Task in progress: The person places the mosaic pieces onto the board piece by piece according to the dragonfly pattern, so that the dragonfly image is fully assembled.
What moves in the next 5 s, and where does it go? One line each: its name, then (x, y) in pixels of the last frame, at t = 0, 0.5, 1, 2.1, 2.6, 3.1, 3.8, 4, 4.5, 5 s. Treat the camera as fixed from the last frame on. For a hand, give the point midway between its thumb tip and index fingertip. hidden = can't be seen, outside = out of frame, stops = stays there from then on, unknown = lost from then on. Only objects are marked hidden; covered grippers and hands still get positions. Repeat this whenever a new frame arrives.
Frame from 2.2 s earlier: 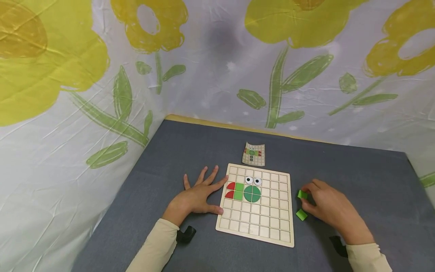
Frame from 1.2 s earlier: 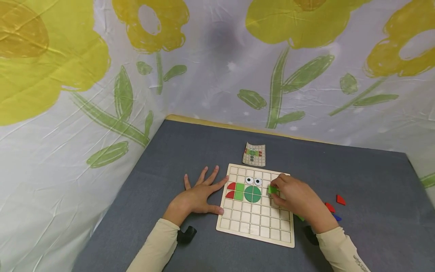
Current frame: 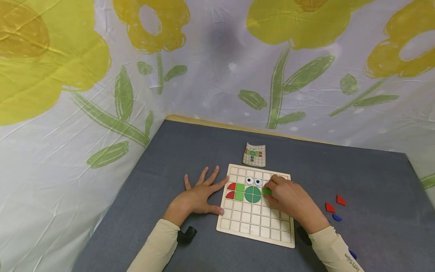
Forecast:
red quarter-circle tile: (341, 200) (341, 200) (341, 200) hidden hidden (339, 199) (339, 198) (339, 198) (328, 193) (310, 191)
right hand: (261, 192) (260, 193) (260, 193) (302, 188) (328, 194) (331, 201) (328, 199) (329, 199) (318, 195) (300, 194)

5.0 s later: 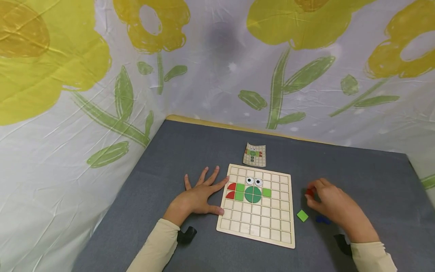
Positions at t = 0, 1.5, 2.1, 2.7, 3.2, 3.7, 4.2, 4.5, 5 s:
red quarter-circle tile: (311, 192) (276, 193) stops
right hand: (300, 194) (269, 193) (267, 194) (267, 194) (267, 195) (280, 193) (291, 208) (292, 213) (293, 215)

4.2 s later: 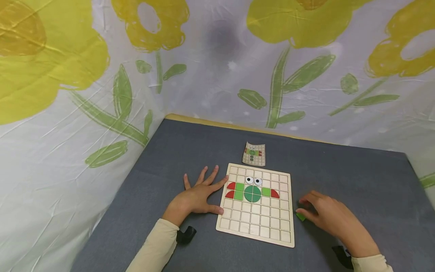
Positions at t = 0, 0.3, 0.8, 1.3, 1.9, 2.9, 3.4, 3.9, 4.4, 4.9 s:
light green square tile: (300, 216) (301, 213) (302, 214) (303, 214) (301, 209) (268, 204) (266, 203) stops
right hand: (290, 208) (292, 212) (293, 215) (295, 214) (292, 209) (262, 203) (259, 202) stops

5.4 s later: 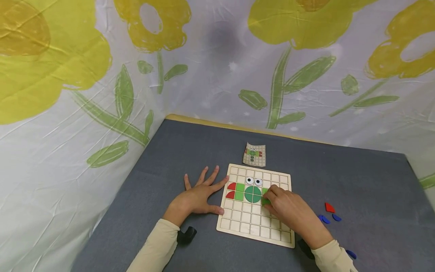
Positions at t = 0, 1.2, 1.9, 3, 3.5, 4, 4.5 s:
red quarter-circle tile: (330, 208) hidden (328, 206) (324, 204) (319, 202) (304, 199) (284, 203)
right hand: (259, 202) (301, 197) (321, 206) (314, 206) (311, 204) (297, 201) (278, 204)

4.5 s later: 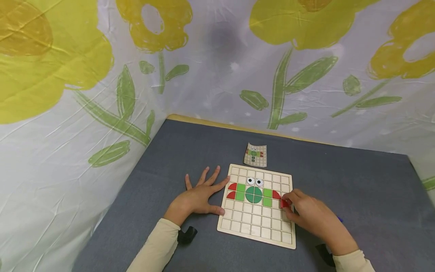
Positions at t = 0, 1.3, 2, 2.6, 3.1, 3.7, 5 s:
red quarter-circle tile: (285, 204) (276, 204) stops
blue semicircle tile: (326, 221) (326, 221) (326, 221) (326, 221) (326, 221) (326, 219) (305, 204)
right hand: (279, 205) (274, 204) (274, 204) (307, 201) (318, 214) (317, 218) (296, 205)

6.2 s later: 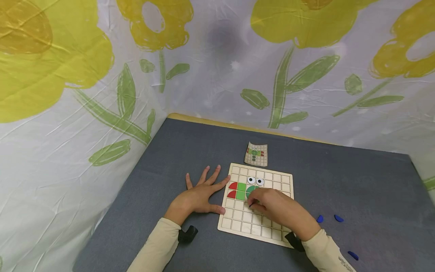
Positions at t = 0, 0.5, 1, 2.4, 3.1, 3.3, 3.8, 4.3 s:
right hand: (244, 205) (243, 205) (244, 206) (267, 204) (306, 204) (310, 209) (312, 217) (310, 215)

